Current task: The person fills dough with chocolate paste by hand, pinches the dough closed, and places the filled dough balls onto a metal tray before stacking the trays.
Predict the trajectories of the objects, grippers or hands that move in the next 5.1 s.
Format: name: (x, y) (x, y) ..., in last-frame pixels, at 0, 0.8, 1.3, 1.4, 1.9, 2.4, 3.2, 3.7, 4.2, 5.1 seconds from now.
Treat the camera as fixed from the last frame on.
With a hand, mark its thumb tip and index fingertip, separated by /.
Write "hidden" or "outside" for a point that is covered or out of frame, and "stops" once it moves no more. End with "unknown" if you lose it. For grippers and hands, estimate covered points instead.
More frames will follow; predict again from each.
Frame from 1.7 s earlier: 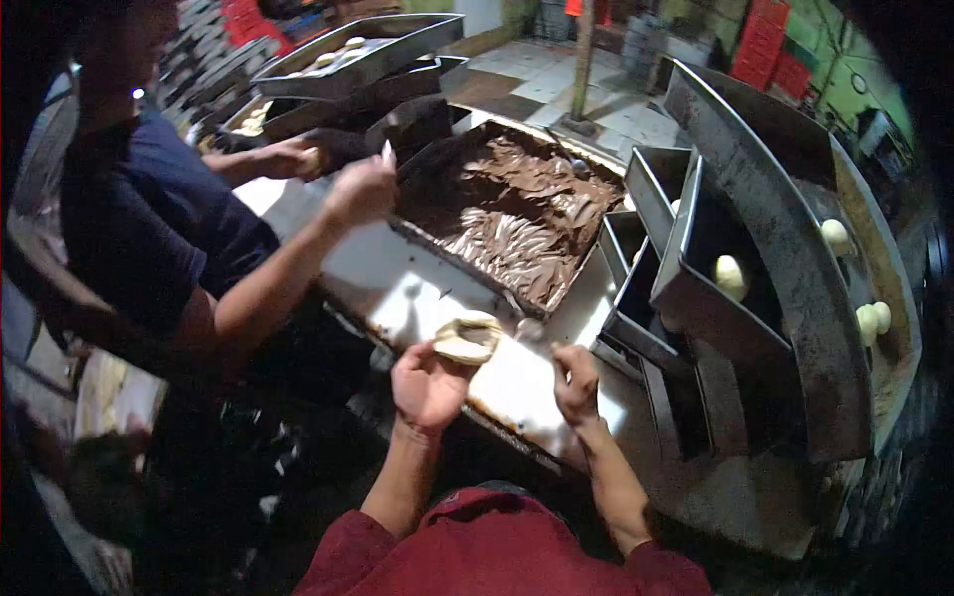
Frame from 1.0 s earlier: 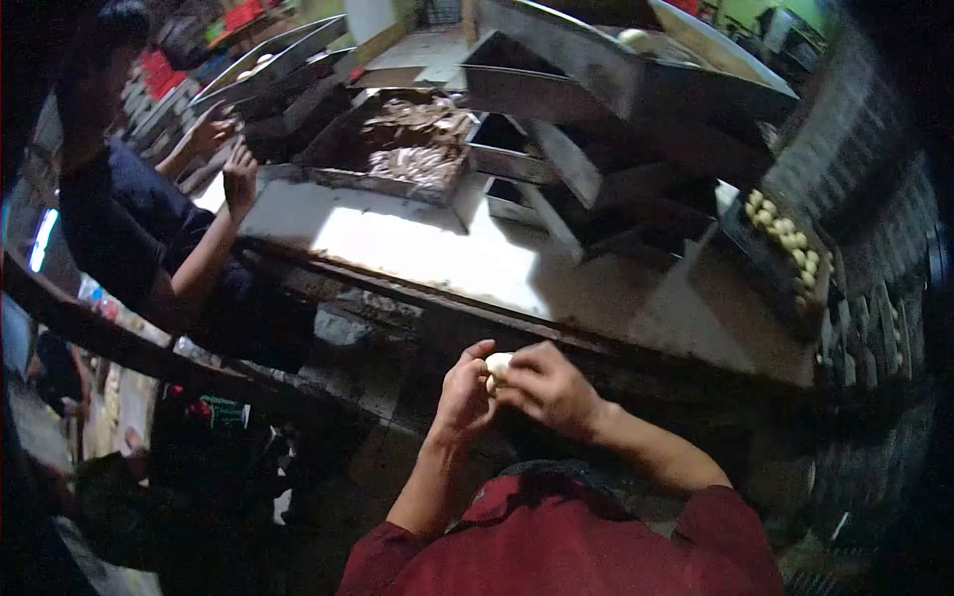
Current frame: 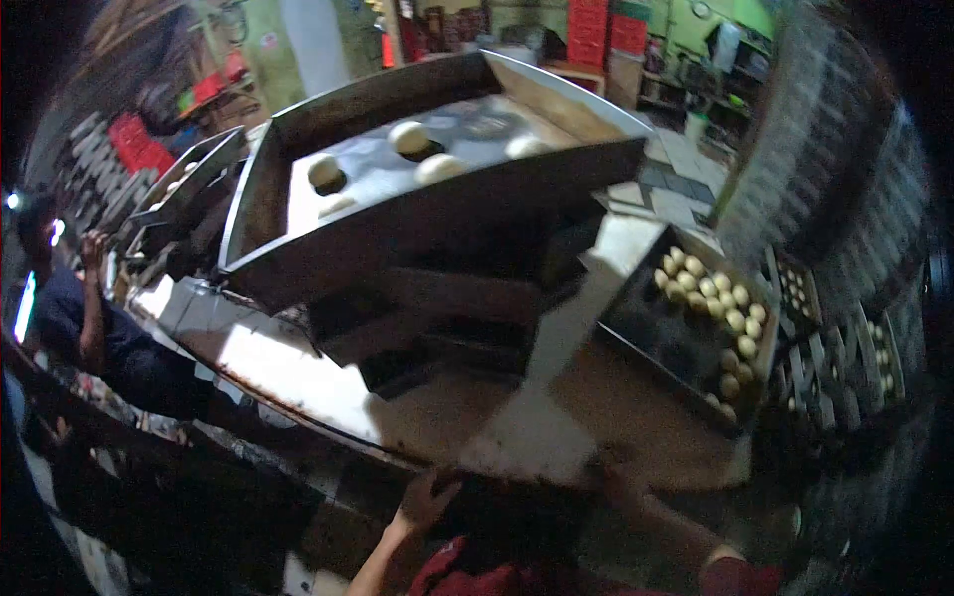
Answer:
pale dough ball: (531, 334) (504, 69) (499, 116) stops
pale dough ball: (729, 359) (729, 359) (729, 359) (706, 380) (462, 520) (330, 539) (257, 373) (246, 332) (193, 373) (474, 483)
metal spoon: (310, 341) (310, 341) (310, 341) (310, 341) (310, 341) (310, 341) (284, 259) (236, 290) hidden hidden
left hand: (461, 482)/(453, 465) (414, 468)/(430, 454) (510, 469)/(516, 461) (533, 479)/(536, 472) (470, 525)/(476, 507) (299, 532)/(316, 524) (222, 357)/(239, 346) (219, 324)/(230, 315) (182, 387)/(178, 358) (463, 497)/(461, 460)
right hand: (587, 456)/(587, 440) (484, 67)/(495, 57) (732, 235)/(734, 233) (725, 344)/(724, 339) (482, 574)/(477, 560) (286, 406)/(295, 385) (287, 252)/(286, 248) (226, 286)/(229, 283) (307, 335)/(310, 322) (476, 526)/(482, 528)

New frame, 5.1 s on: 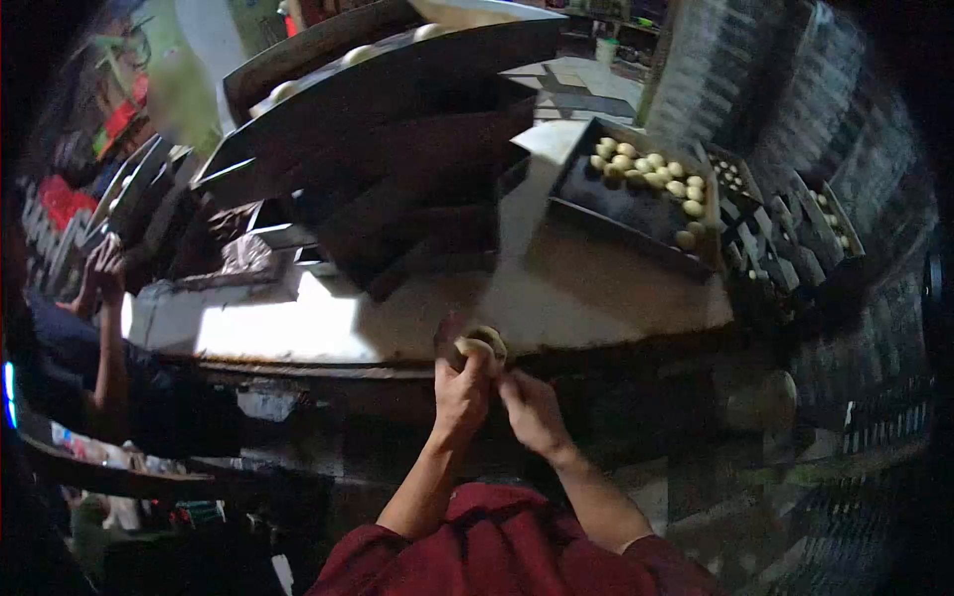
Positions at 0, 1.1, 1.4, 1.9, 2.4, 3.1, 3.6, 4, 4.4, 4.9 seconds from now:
pale dough ball: (481, 347) (434, 371) (477, 334) hidden hidden (241, 4) (274, 84) stops
pale dough ball: (684, 238) (684, 238) (684, 238) (684, 238) (684, 238) (684, 238) (684, 238) (607, 295) (473, 381) (329, 458)
left hand: (479, 343)/(464, 316) (431, 371)/(432, 344) (466, 329)/(481, 324) (552, 282)/(545, 261) (418, 336)/(427, 322) (343, 350)/(363, 335) (438, 345)/(451, 332) (516, 361)/(515, 355) (417, 398)/(450, 381) (256, 479)/(263, 454)
right hand: (501, 374)/(505, 385) (441, 381)/(437, 361) (478, 348)/(479, 330) (570, 297)/(568, 277) (550, 269)/(554, 261) (218, 8)/outside outside (673, 228)/(668, 221) (496, 366)/(492, 340) (255, 396)/(257, 380)

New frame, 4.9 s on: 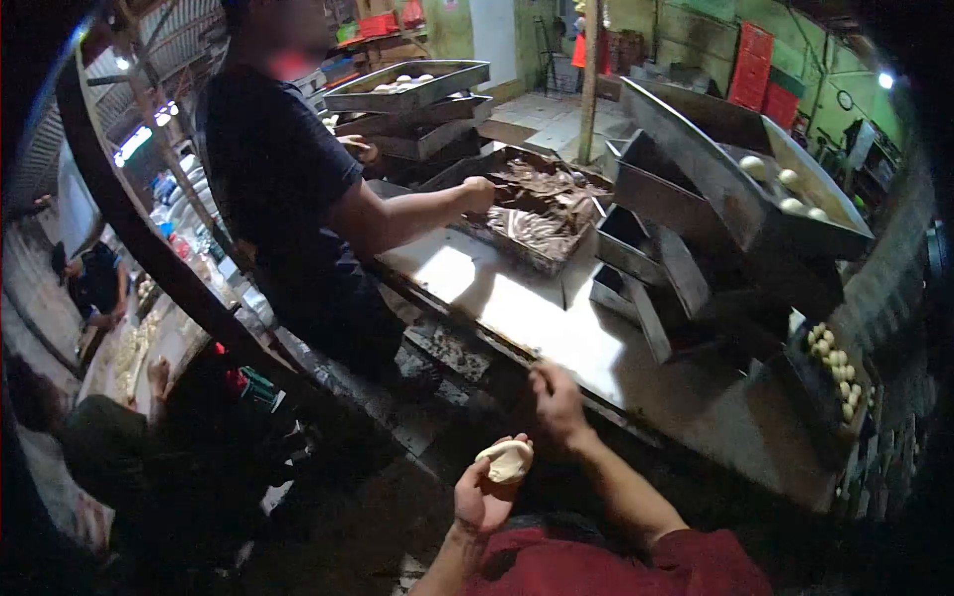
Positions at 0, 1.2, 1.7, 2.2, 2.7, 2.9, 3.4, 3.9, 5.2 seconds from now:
pale dough ball: (505, 459) (485, 288) (494, 259) (524, 387) (645, 464) (737, 438) hidden hidden (766, 156)
metal spoon: hidden (528, 241) (545, 263) (564, 290) stops
left hand: (488, 455)/(512, 435) (470, 248)/(484, 252) (472, 243)/(493, 231) (524, 373)/(531, 348) (664, 464)/(670, 463) (752, 449)/(752, 434) (715, 434)/(707, 418) (650, 414)/(662, 407) (770, 464)/(755, 461)
right hand: (531, 376)/(536, 362) (526, 232)/(526, 233) (561, 267)/(558, 256) (538, 339)/(525, 352) (671, 471)/(671, 457) (744, 473)/(760, 452) (759, 444)/(766, 425) (807, 433)/(817, 425) (816, 347)/(820, 345)

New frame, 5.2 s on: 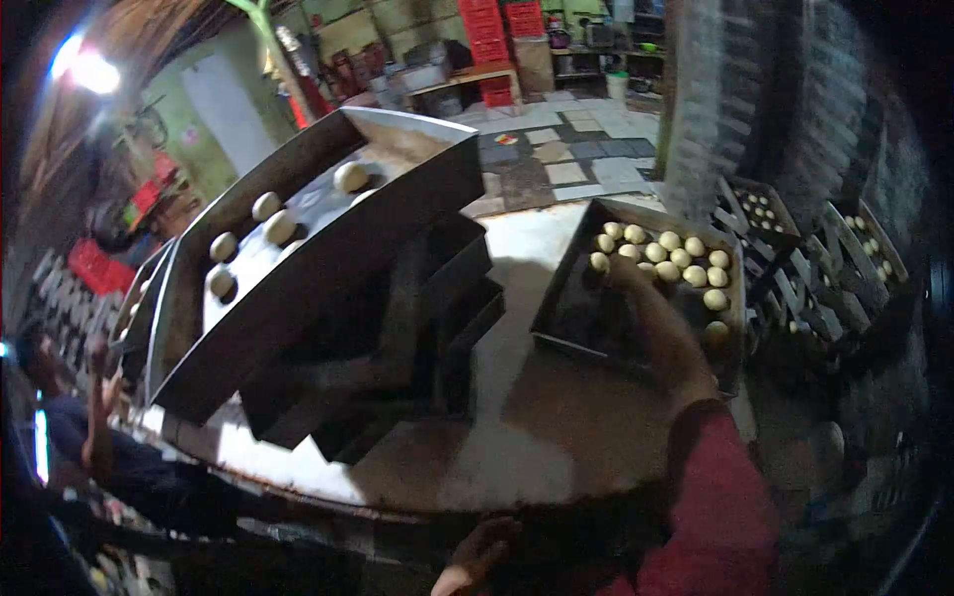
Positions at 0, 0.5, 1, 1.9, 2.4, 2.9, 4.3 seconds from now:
pale dough ball: hidden outside (333, 551) (271, 460) (247, 432) (282, 521) hidden
metal spoon: (277, 426) (277, 426) (277, 426) (255, 430) (242, 432) (273, 426) (273, 426)
left hand: (506, 532)/(506, 518) outside (285, 562)/(287, 547) (218, 445)/(230, 438) (199, 435)/(205, 420) (245, 525)/(242, 500) (418, 496)/(415, 481)
right hand: (608, 264)/(616, 255) outside (268, 450)/(273, 426) (263, 392)/(269, 390) (246, 433)/(240, 430) (227, 504)/(236, 510) (554, 434)/(559, 423)

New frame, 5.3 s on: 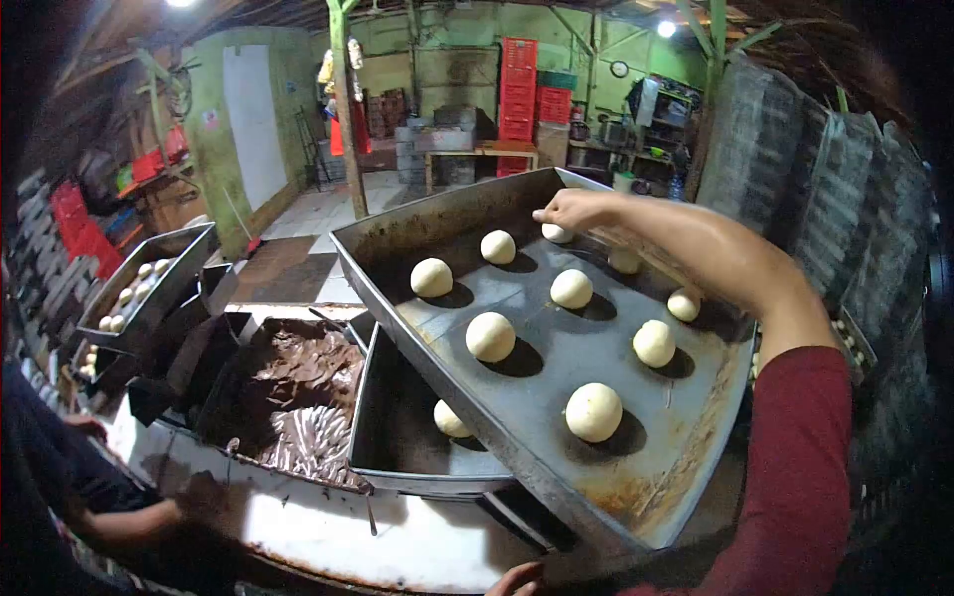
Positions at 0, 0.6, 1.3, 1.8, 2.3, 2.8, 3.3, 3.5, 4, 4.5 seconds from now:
pale dough ball: (558, 229) (650, 256) hidden hidden hidden hidden hidden hidden hidden hidden
stained metal baking tray: hidden hidden hidden hidden outside (567, 220) (570, 247) (552, 215) stops
left hand: (537, 585)/(540, 566) outside unknown
right hand: (538, 215)/(556, 222) (695, 161)/(686, 152) outside outside (875, 519)/(905, 426) (836, 344)/(835, 310) (811, 331)/(805, 306) (785, 351)/(784, 332) (718, 357)/(716, 354) outside

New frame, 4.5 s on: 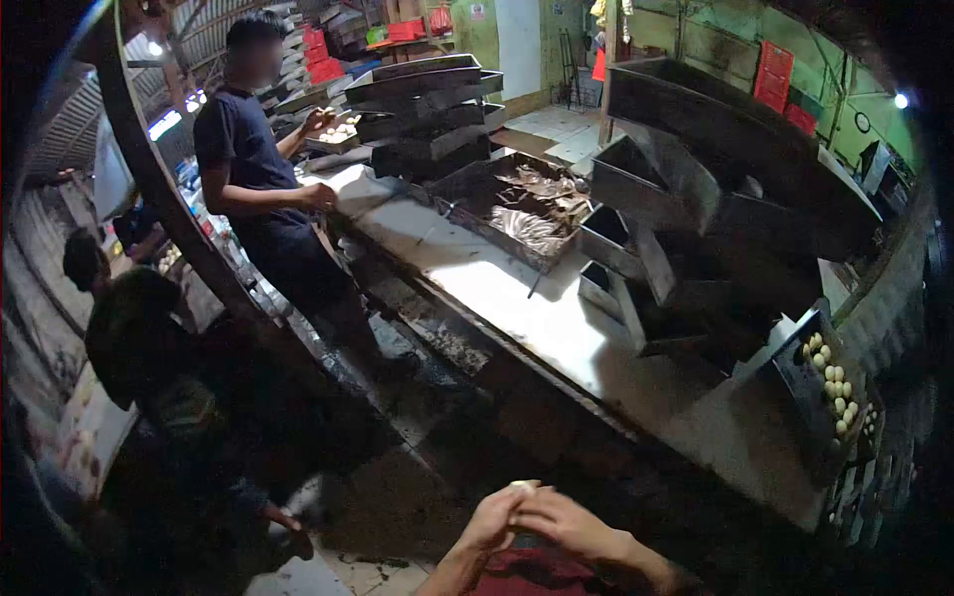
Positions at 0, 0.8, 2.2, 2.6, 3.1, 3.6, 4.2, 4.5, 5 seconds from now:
pale dough ball: (523, 487) (479, 304) (458, 251) (446, 341) (622, 412) (678, 322) (733, 188) (750, 119) hidden
metal spoon: (537, 282) (546, 265) hidden (517, 261) hidden hidden hidden hidden hidden
left hand: (510, 482)/(534, 484) (484, 302)/(478, 292) (453, 244)/(456, 236) (443, 336)/(451, 322) (636, 421)/(637, 400) (676, 422)/(684, 405) (591, 338)/(592, 325) (588, 341)/(588, 325) (623, 425)/(611, 409)
right hand: (540, 527)/(531, 516) (543, 272)/(546, 274) (524, 259)/(526, 255) (449, 351)/(447, 334) (634, 457)/(635, 440) (723, 441)/(727, 430) (811, 383)/(806, 391) (763, 104)/(777, 125) (861, 413)/(863, 414)

